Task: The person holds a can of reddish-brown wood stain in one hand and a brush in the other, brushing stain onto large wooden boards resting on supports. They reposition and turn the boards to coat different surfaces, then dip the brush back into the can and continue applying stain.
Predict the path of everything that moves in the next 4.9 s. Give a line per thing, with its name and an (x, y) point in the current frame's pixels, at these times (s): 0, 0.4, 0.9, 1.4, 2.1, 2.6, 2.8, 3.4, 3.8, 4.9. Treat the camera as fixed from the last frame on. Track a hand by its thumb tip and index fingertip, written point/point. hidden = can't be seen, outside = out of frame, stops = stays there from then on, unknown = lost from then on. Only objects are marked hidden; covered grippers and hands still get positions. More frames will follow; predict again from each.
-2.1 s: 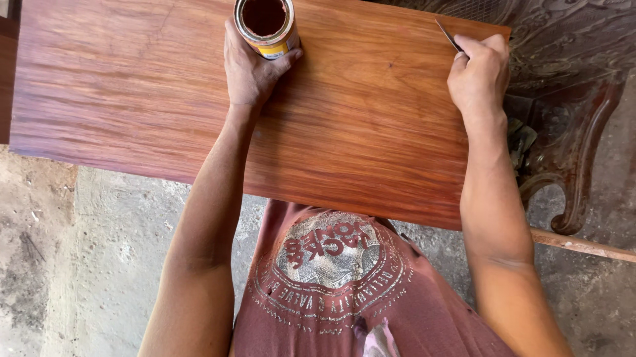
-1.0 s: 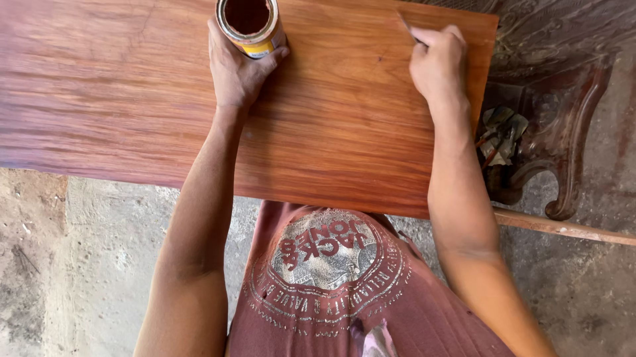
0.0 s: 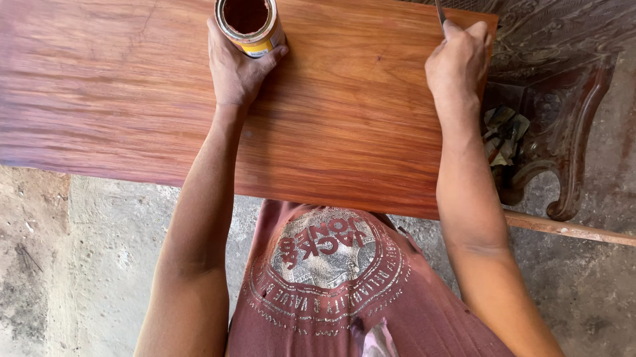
small open can with yellow label: (249, 22) (250, 23) (254, 26) (253, 26) (258, 28) (255, 23) (249, 21) (242, 23) (243, 23) (241, 56)
thin knife-like applicator with black handle: (441, 18) (414, 29) (455, 12) (404, 13) (396, 7) outside (347, 39) (480, 67) (485, 66) (492, 224)
left hand: (285, 51)/(234, 15) (285, 51)/(235, 18) (286, 51)/(235, 14) (286, 50)/(233, 12) (289, 49)/(236, 12) (286, 48)/(238, 14) (286, 50)/(241, 16) (278, 52)/(229, 9) (277, 52)/(231, 14) (269, 70)/(230, 26)
right hand: (448, 40)/(455, 24) (433, 43)/(425, 30) (460, 28)/(459, 11) (417, 34)/(416, 18) (404, 32)/(404, 17) (372, 13)/(367, 1) (378, 53)/(365, 40) (491, 86)/(485, 72) (486, 79)/(483, 64) (488, 238)/(490, 224)

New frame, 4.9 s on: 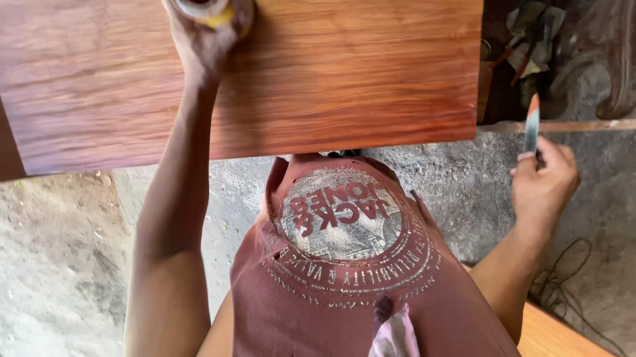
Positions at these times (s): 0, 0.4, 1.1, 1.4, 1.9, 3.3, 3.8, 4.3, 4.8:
small open can with yellow label: (209, 8) (308, 106) (286, 110) (279, 105) (277, 104) (280, 108) (279, 106) (276, 108) (274, 110)
thin knife-like applicator with black handle: (531, 134) (411, 148) (450, 152) (420, 140) (425, 125) (366, 137) (399, 135) (491, 142) (473, 135)
left hand: (242, 17)/outside (309, 136)/(283, 75) (301, 137)/(258, 84) (304, 134)/(253, 83) (303, 135)/(253, 83) stops
right hand: (528, 151)/(529, 135) (431, 169)/(422, 148) (460, 177)/(459, 165) (426, 154)/(428, 137) (428, 145)/(428, 126) (388, 152)/(380, 138) (407, 159)/(404, 141) (491, 161)/(496, 141) (479, 160)/(482, 139)

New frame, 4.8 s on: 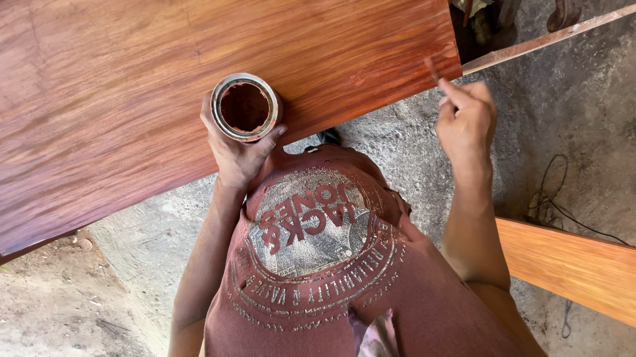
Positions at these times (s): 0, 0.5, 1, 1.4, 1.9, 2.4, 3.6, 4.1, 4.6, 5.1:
small open can with yellow label: (245, 107) (244, 108) (248, 104) (256, 95) (249, 111) (101, 217) (105, 199) (8, 275) (39, 272) (36, 275)
thin knife-like applicator with black handle: (439, 80) (379, 111) (382, 83) (411, 66) (358, 68) (353, 71) (151, 123) (158, 157) (103, 195) (108, 203)
left hand: (283, 129)/(218, 89) (280, 130)/(216, 90) (283, 128)/(216, 87) (287, 124)/(224, 76) (285, 133)/(217, 100) (149, 199)/(69, 228) (140, 212)/(67, 192) (40, 266)/outside (70, 262)/(23, 270) (67, 264)/(18, 277)
right hand: (451, 101)/(448, 81) (403, 127)/(396, 110) (393, 102)/(385, 90) (421, 83)/(416, 66) (370, 72)/(361, 58) (368, 82)/(359, 70) (172, 121)/(153, 117) (162, 160)/(147, 158) (121, 190)/(104, 190) (118, 190)/(102, 190)

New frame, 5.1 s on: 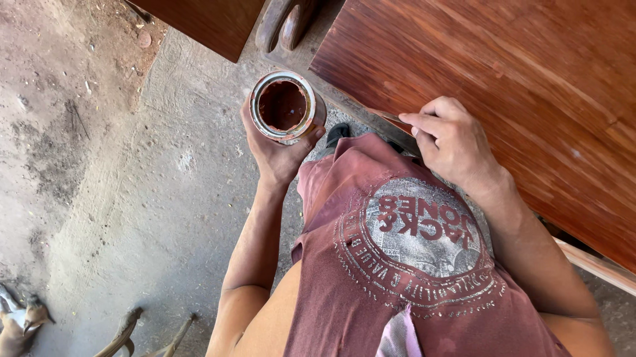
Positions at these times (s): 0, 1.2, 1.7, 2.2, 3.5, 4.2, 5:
small open can with yellow label: (285, 106) (269, 114) (271, 114) (272, 115) (269, 117) (272, 119) (362, 132)
thin knife-like applicator with black handle: (394, 118) (358, 37) (365, 40) (377, 27) (348, 65) (359, 75) (494, 195)
left hand: (322, 128)/(264, 88) (309, 131)/(247, 97) (309, 131)/(248, 98) (311, 132)/(249, 97) (307, 132)/(248, 102) (308, 135)/(251, 106) (371, 156)/(347, 103)
right hand: (418, 122)/(409, 109) (379, 54)/(367, 38) (383, 61)/(371, 46) (402, 38)/(390, 25) (371, 80)/(357, 69) (385, 78)/(376, 72) (492, 207)/(495, 195)

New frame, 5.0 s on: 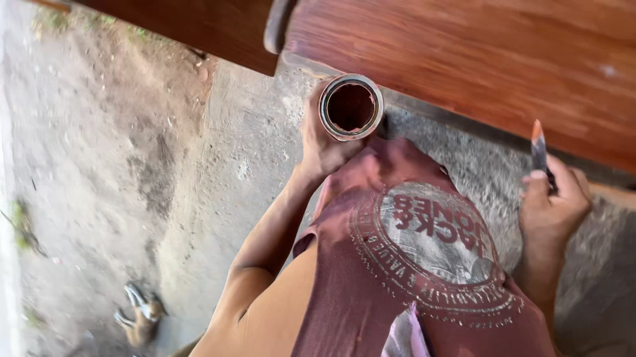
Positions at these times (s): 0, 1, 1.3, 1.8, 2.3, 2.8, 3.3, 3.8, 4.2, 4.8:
small open can with yellow label: (351, 107) (356, 58) (356, 58) (359, 57) (353, 56) (344, 54) (420, 114) outside outside outside
thin knife-like applicator with black handle: (540, 157) (472, 151) (442, 122) (447, 140) (519, 155) (434, 136) (626, 209) outside outside outside
left hand: (368, 131)/(327, 79) (360, 105)/(354, 20) (365, 106)/(355, 23) (362, 107)/(360, 29) (360, 103)/(354, 24) (348, 100)/(340, 18) (422, 156)/(423, 74) (578, 221)/outside (608, 162)/outside outside
right hand: (540, 172)/(541, 158) (461, 169)/(473, 147) (427, 151)/(441, 126) (438, 153)/(447, 133) (498, 177)/(512, 159) (448, 163)/(451, 143) (605, 225)/(627, 211) outside outside outside

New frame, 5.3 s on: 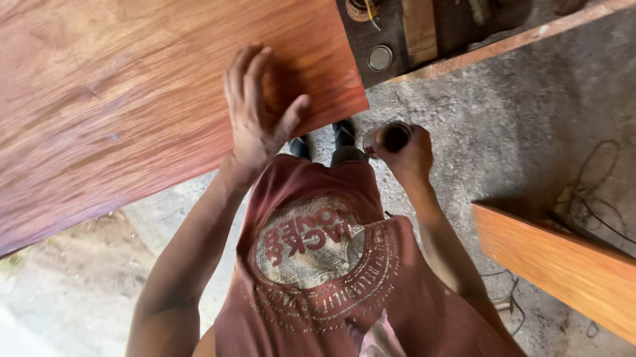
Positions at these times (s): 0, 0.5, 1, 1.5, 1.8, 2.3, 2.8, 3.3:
small open can with yellow label: (389, 139) (339, 62) hidden hidden hidden (203, 173) stops
large reddish-brown wooden board: (124, 84) (124, 84) (124, 84) (148, 66) (127, 49) (74, 9) outside outside
left hand: (311, 94)/(266, 45) (298, 109)/(247, 62) (298, 107)/(247, 61) (194, 182)/(137, 171) (113, 176)/(94, 170) unknown
right hand: (371, 145)/(406, 125) (329, 66)/(342, 41) (312, 72)/(328, 31) (339, 107)/(365, 59) (388, 63)/(377, 16) unknown

